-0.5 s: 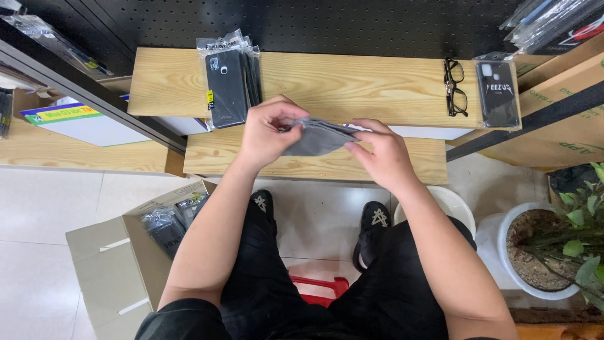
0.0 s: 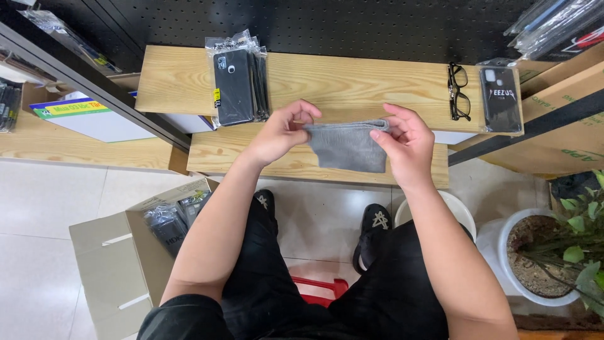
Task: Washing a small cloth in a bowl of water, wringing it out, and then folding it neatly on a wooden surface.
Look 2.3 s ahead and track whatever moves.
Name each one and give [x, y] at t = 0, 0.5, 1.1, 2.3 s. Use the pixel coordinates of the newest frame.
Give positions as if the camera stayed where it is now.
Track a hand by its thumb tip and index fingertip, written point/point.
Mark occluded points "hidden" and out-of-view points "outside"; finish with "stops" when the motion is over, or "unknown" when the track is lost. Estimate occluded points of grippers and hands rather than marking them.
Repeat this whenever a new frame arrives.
small gray cloth: [347, 145] [349, 169] [331, 146] [329, 177]
left hand: [309, 137]/[320, 116] [347, 168]/[339, 156] [328, 127]/[323, 120] [322, 172]/[301, 168]
right hand: [371, 134]/[385, 106] [355, 156]/[357, 126] [359, 158]/[356, 153] [364, 188]/[361, 181]

